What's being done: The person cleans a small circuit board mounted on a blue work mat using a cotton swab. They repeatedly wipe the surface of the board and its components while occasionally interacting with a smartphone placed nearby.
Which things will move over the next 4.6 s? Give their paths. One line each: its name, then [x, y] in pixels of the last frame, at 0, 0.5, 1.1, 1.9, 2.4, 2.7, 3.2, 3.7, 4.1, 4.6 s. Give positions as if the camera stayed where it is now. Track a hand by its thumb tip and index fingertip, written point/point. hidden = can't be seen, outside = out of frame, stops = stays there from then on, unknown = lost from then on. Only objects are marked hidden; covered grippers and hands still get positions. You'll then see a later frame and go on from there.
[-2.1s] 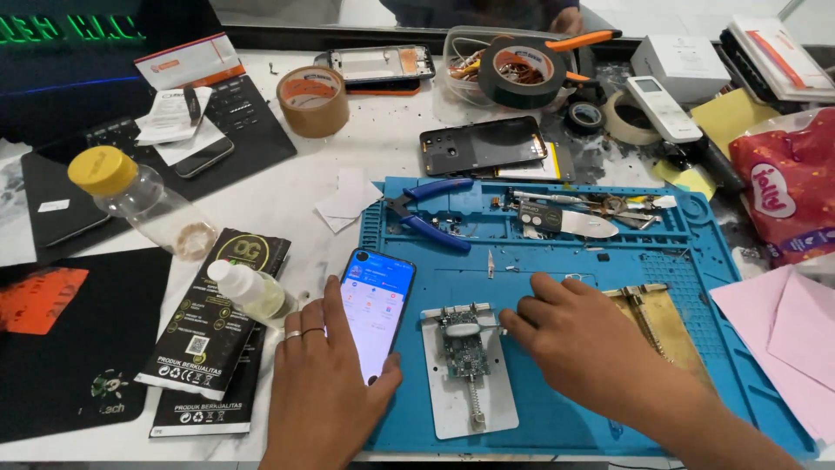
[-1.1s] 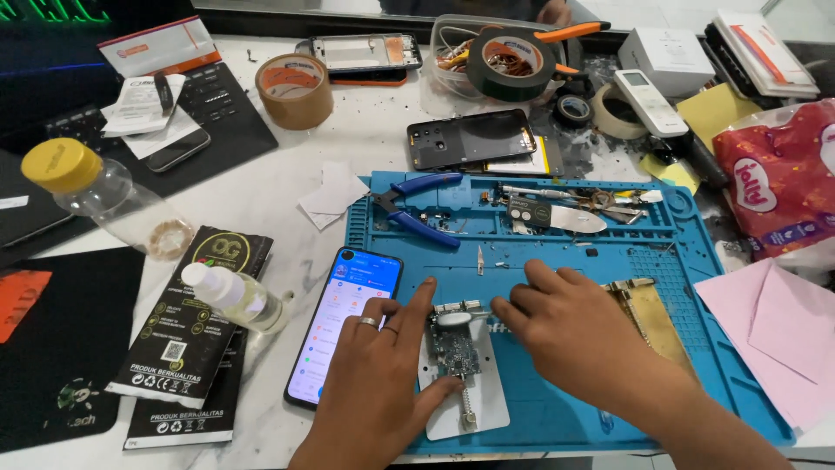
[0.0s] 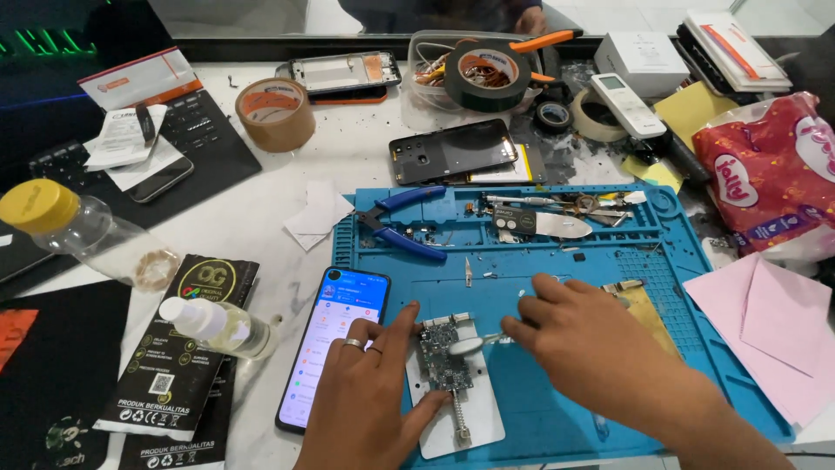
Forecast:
toothbrush with white head: [502, 338] [467, 354] [492, 339] [473, 364] [503, 360] [497, 364] [478, 351] [496, 333] [496, 324] [474, 355]
left hand: [447, 395]/[414, 303] [446, 396]/[415, 306] [448, 395]/[415, 309] [446, 396]/[415, 311] [444, 400]/[418, 316] [439, 399]/[419, 311] [438, 403]/[425, 326] [436, 399]/[415, 355] [442, 385]/[418, 359] [439, 390]/[422, 363]
right hand: [530, 345]/[508, 322] [488, 364]/[486, 341] [516, 349]/[499, 320] [494, 375]/[489, 350] [548, 360]/[511, 348] [529, 366]/[507, 353] [501, 366]/[488, 334] [519, 342]/[503, 317] [518, 330]/[503, 310] [499, 349]/[485, 334]

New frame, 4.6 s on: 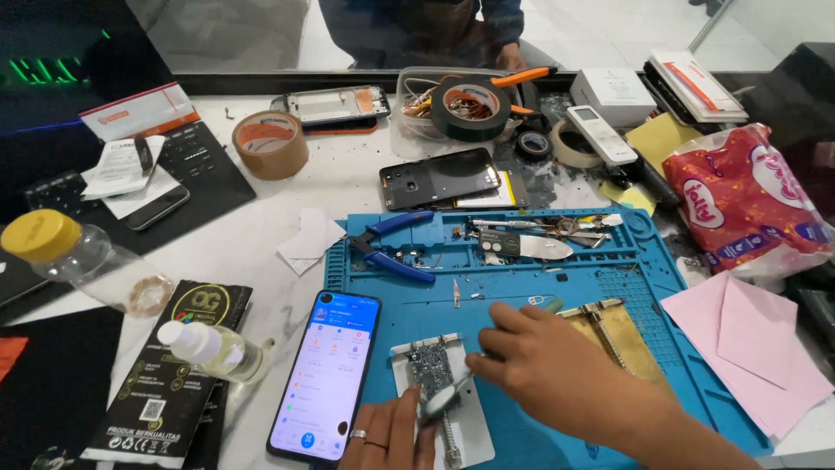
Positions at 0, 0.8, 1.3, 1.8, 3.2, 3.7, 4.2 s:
toothbrush with white head: [467, 380] [489, 337] [471, 363] [466, 380] [476, 362] [486, 335] [472, 368]
smartphone with working screen: [325, 377] [329, 376] [325, 377] [325, 377] [345, 353] [350, 345] [371, 351]
left hand: [433, 416]/[416, 389] [336, 452]/[285, 402] [301, 462]/[278, 426] outside/[278, 458] [384, 384]/[322, 315] [376, 356]/[322, 302] [390, 401]/[319, 305]
right hand: [491, 373]/[477, 358] [524, 330]/[490, 319] [520, 340]/[474, 347] [514, 361]/[469, 365] [530, 352]/[480, 348] [524, 333]/[492, 320] [525, 354]/[477, 354]

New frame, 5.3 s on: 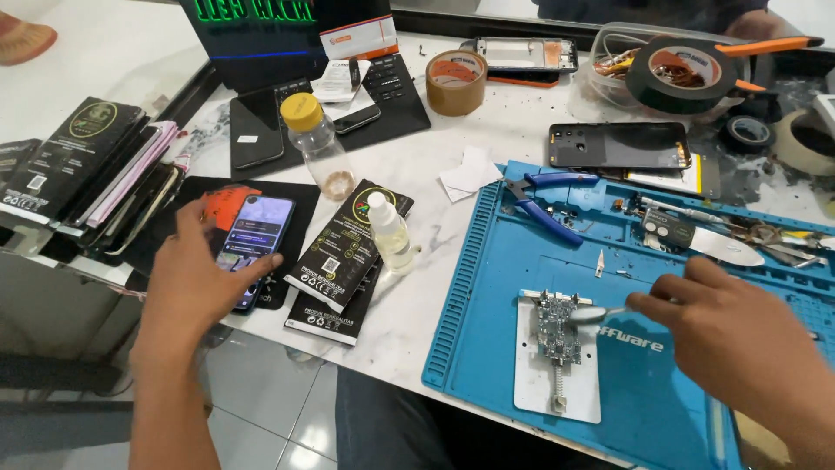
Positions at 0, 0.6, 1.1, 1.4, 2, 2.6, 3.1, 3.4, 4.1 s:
toothbrush with white head: [621, 309] [617, 313] [623, 310] [620, 318] [597, 360] [598, 333] [600, 331] [598, 344] [604, 329]
left hand: [277, 260]/[203, 204] [557, 381]/[546, 298] [580, 370]/[572, 279] [578, 369]/[573, 282] [578, 373]/[576, 283] [361, 347]/[312, 295] [269, 281]/[224, 261] [451, 401]/[438, 365] [575, 389]/[570, 302]
right hand: [676, 322]/[634, 298] [673, 323]/[629, 308] [698, 333]/[639, 305] [676, 347]/[624, 324] [629, 374]/[601, 364] [645, 344]/[601, 327] [646, 347]/[606, 323] [666, 340]/[606, 324] [667, 343]/[610, 322]

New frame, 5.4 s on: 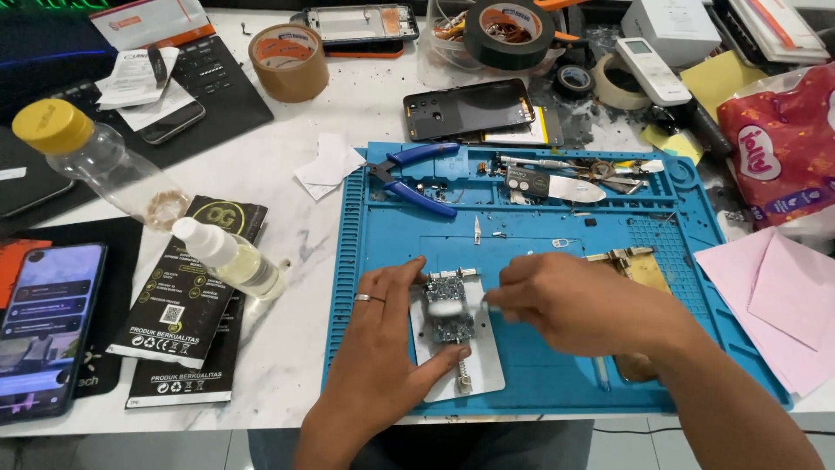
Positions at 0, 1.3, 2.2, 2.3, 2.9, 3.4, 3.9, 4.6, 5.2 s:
toothbrush with white head: [483, 304] [480, 278] [492, 275] [485, 303] [489, 298] [484, 305] [493, 275] [489, 293] [488, 295]
left hand: [463, 348]/[425, 259] [462, 347]/[428, 267] [457, 352]/[435, 272] [461, 353]/[434, 265] [476, 387]/[445, 268] [472, 381]/[434, 267] [473, 380]/[434, 272] [462, 341]/[437, 261] [459, 341]/[438, 271]
right hand: [517, 310]/[508, 324] [521, 285]/[488, 275] [525, 281]/[495, 270] [515, 314]/[493, 312] [522, 302]/[494, 298] [515, 314]/[498, 320] [537, 280]/[498, 270] [519, 301]/[493, 292] [520, 301]/[492, 290]

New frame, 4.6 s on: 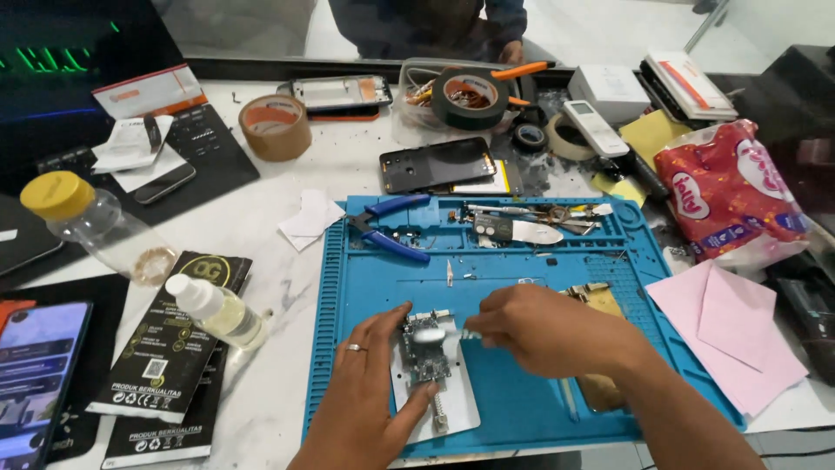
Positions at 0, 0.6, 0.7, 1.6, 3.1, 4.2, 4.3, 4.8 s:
toothbrush with white head: [462, 334] [461, 336] [457, 355] [448, 337] [438, 325] [444, 320] [454, 313] [456, 311]
white clamp holder with circuit board: [433, 375] [434, 375] [432, 374] [433, 355] [435, 375] stops
left hand: [437, 382]/[411, 306] [437, 383]/[415, 315] [446, 388]/[418, 318] [426, 342]/[417, 315] [449, 388]/[416, 312] stops
right hand: [489, 341]/[466, 334] [491, 341]/[465, 331] [482, 364]/[487, 369] [458, 345]/[463, 323] [461, 336]/[438, 309] [463, 330]/[454, 306] [476, 322]/[460, 297] [476, 321]/[460, 294]

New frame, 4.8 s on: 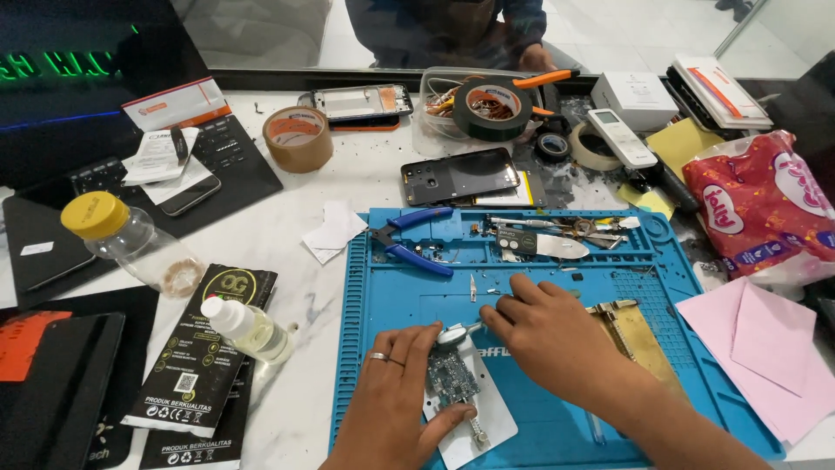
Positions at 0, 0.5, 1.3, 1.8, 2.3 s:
right hand: [501, 336]/[484, 308] [488, 337]/[465, 312] [500, 331]/[483, 314] [523, 324]/[492, 318] [529, 317]/[497, 306]

